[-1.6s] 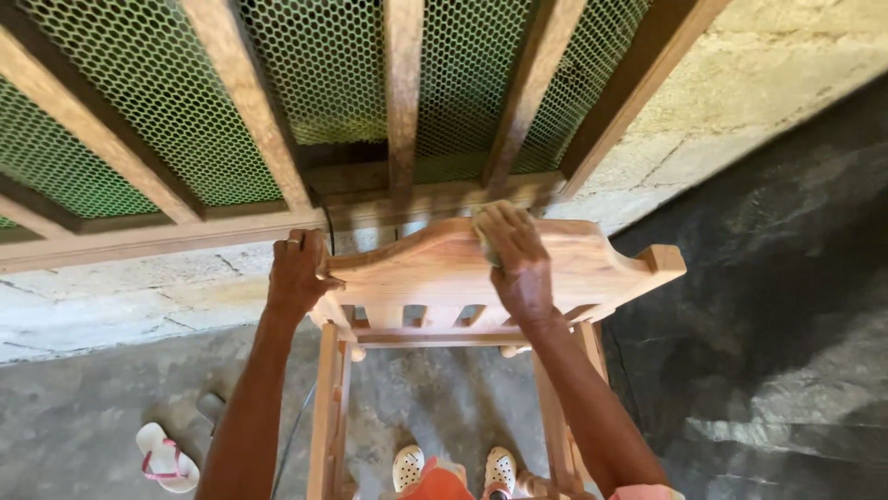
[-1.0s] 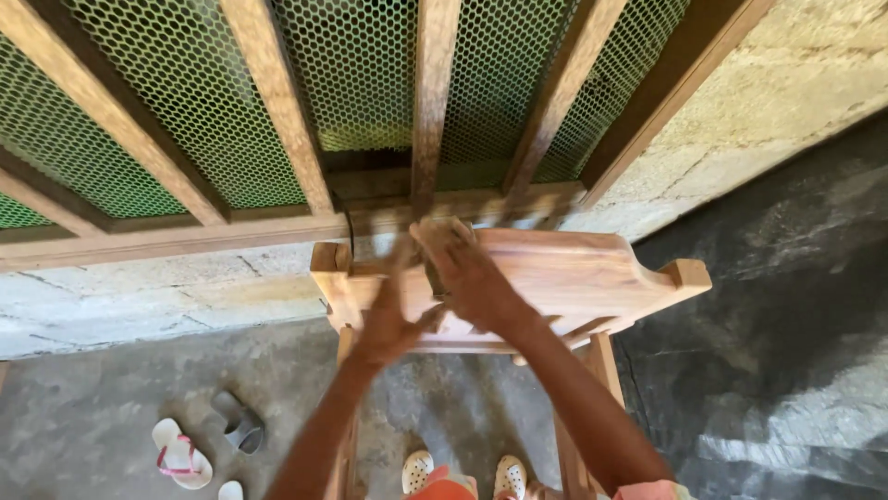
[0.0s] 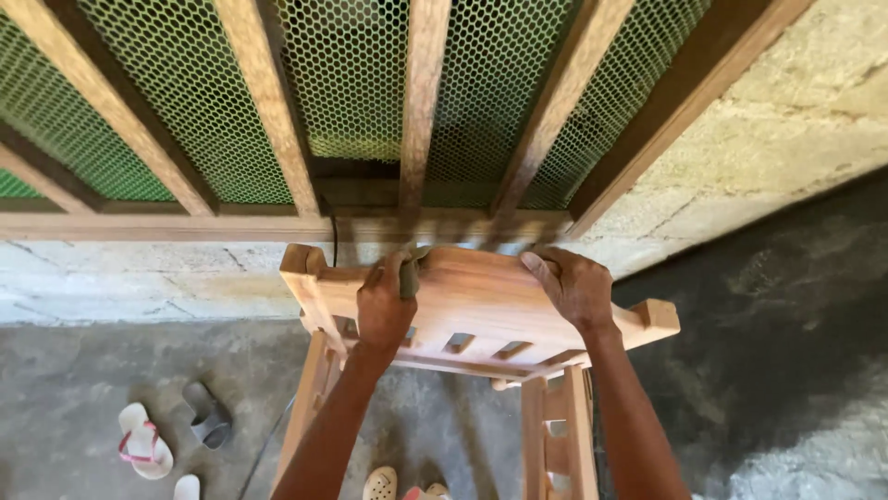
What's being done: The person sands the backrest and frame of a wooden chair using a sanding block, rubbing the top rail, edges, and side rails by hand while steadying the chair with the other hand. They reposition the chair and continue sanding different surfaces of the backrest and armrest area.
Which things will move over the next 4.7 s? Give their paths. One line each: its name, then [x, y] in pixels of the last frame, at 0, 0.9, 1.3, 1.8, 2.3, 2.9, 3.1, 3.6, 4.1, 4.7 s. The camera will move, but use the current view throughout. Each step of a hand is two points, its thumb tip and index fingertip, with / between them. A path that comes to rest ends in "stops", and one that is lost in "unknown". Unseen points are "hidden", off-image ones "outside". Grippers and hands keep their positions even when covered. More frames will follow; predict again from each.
sanding block: [408, 274] [397, 266] [402, 274] [368, 270] [366, 284] [436, 273] [388, 284] [442, 270] [365, 282] [426, 267]
left hand: [410, 266]/[407, 248] [393, 285]/[408, 244] [386, 284]/[406, 255] [376, 286]/[384, 251] [351, 298]/[380, 271] [444, 280]/[433, 261] [385, 288]/[393, 270] [425, 291]/[432, 243] [364, 285]/[367, 267] [424, 274]/[434, 246]
right hand: [527, 255]/[538, 250] [535, 258]/[549, 255] [537, 251]/[552, 258] [547, 248]/[555, 259] [552, 249]/[557, 258] [558, 246]/[560, 258] stops

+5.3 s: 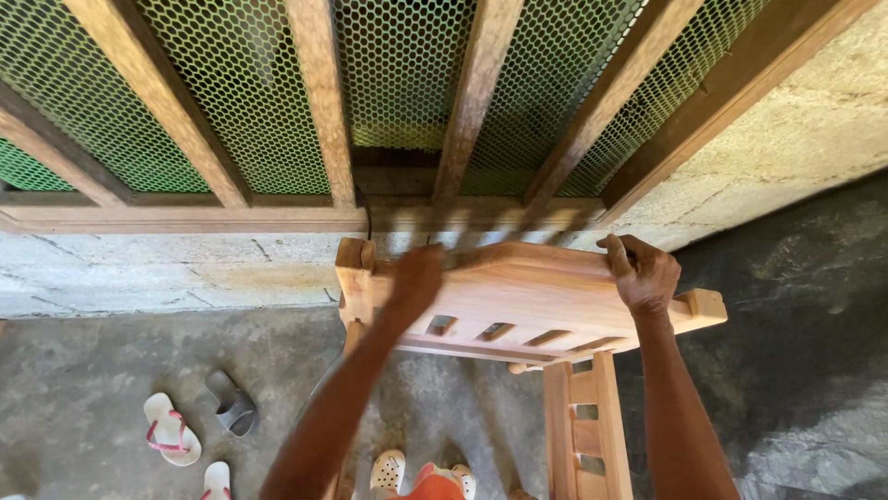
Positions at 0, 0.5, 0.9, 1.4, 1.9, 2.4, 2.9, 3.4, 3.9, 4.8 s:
sanding block: [431, 261] [510, 257] [473, 259] [420, 268] [463, 262] [407, 274] [449, 265] [418, 281] [457, 272] [452, 274]
left hand: [439, 259]/[443, 259] [502, 270]/[515, 238] [465, 274]/[477, 241] [412, 274]/[423, 251] [447, 271]/[470, 243] [400, 275]/[406, 257] [429, 289]/[450, 242] [415, 285]/[412, 261] [433, 295]/[452, 259] [465, 281]/[458, 257]

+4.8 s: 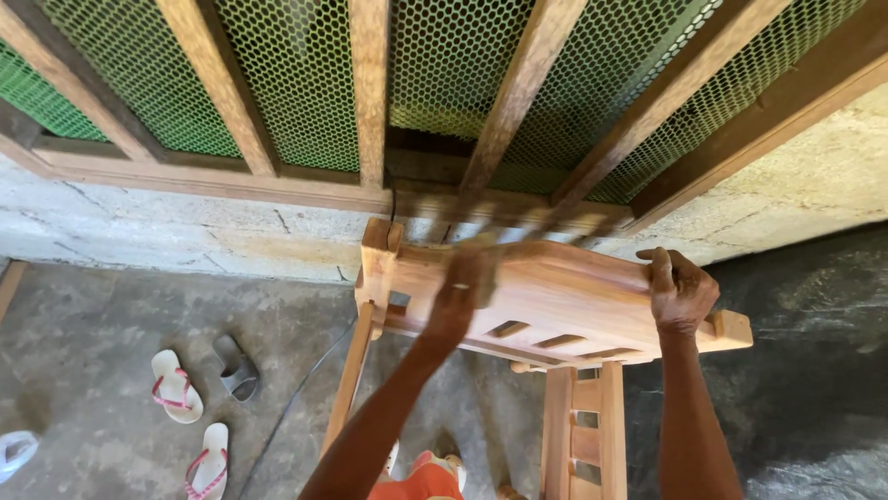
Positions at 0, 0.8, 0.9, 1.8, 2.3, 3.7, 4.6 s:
sanding block: [481, 269] [505, 271] [475, 272] [453, 273] [482, 267] [434, 254] [435, 250]
left hand: [492, 278]/[491, 254] [492, 284]/[515, 264] [491, 288]/[480, 262] [459, 294]/[455, 268] [454, 283]/[477, 255] [416, 275]/[429, 243] [421, 267]/[432, 236]

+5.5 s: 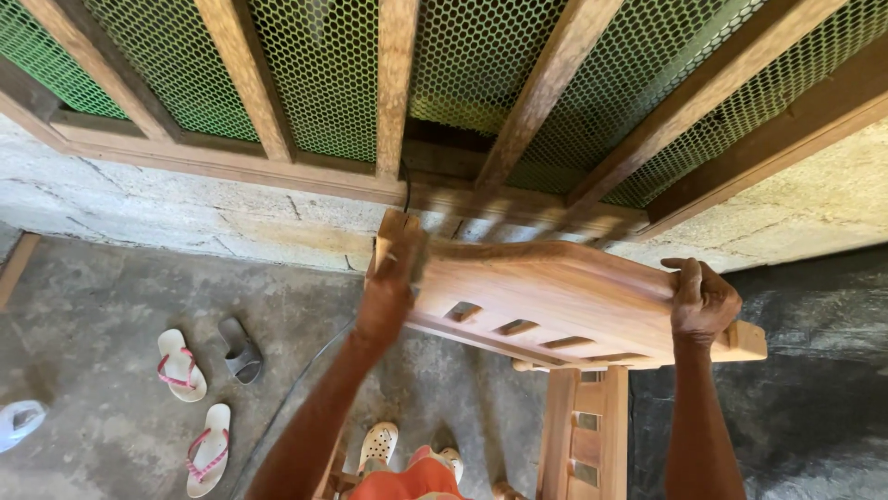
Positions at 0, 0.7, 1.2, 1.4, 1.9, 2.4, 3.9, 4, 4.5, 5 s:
sanding block: [413, 257] [410, 230] [406, 235] [393, 257] [413, 235] [412, 218] [421, 239] [416, 251] [424, 262] [392, 223]
left hand: [399, 279]/[422, 230] [395, 246]/[409, 216] [393, 251]/[401, 222] [367, 273]/[388, 240] [404, 251]/[420, 221] [416, 220]/[426, 208] [417, 249]/[427, 226] [413, 262]/[425, 241] [415, 273]/[427, 248] [385, 212]/[388, 201]

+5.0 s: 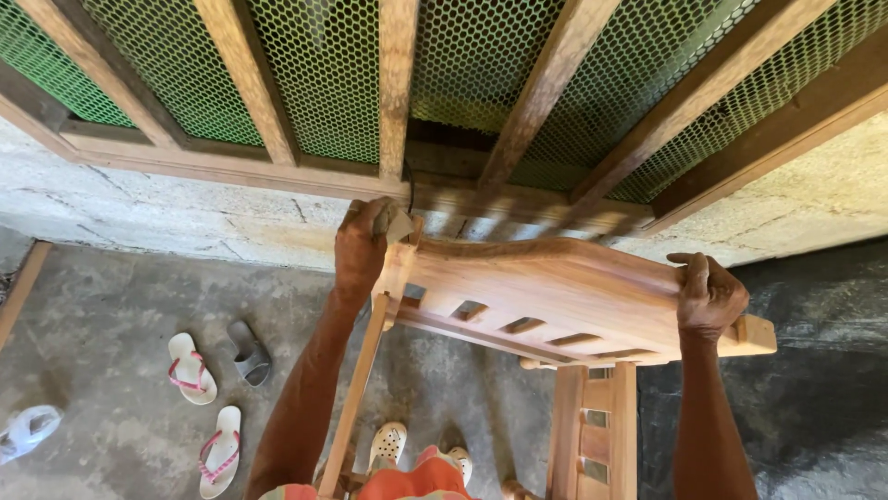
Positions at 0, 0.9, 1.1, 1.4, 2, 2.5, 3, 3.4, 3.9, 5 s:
sanding block: [394, 222] [387, 207] [411, 241] [412, 222] [414, 227] [410, 244] [415, 245] [415, 244] [415, 250] [546, 247]
left hand: [386, 212]/[390, 201] [383, 224]/[382, 184] [400, 258]/[422, 232] [413, 231]/[424, 214] [408, 241]/[415, 211] [395, 261]/[410, 229] [400, 263]/[413, 230] [408, 258]/[415, 229] [407, 270]/[415, 239] [540, 265]/[546, 229]

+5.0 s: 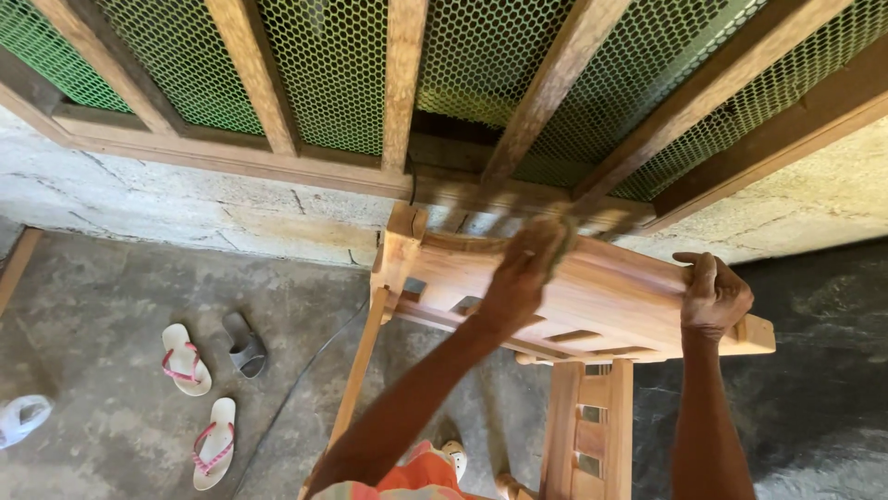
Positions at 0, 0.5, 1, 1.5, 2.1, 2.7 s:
sanding block: [555, 243] [550, 240] [483, 253] [460, 257] [541, 239] [532, 240]
wooden chair: [541, 303] [544, 302] [547, 307] [544, 308] [581, 309] [604, 315]
left hand: [548, 261]/[557, 225] [526, 258]/[554, 228] [484, 273]/[505, 238] [457, 269]/[464, 237] [527, 268]/[558, 235] [519, 271]/[544, 223]
right hand: [714, 250]/[681, 258] [713, 253]/[682, 258] [716, 258]/[686, 265] [715, 257]/[686, 264] [587, 261]/[610, 235] [680, 424]/[693, 402]

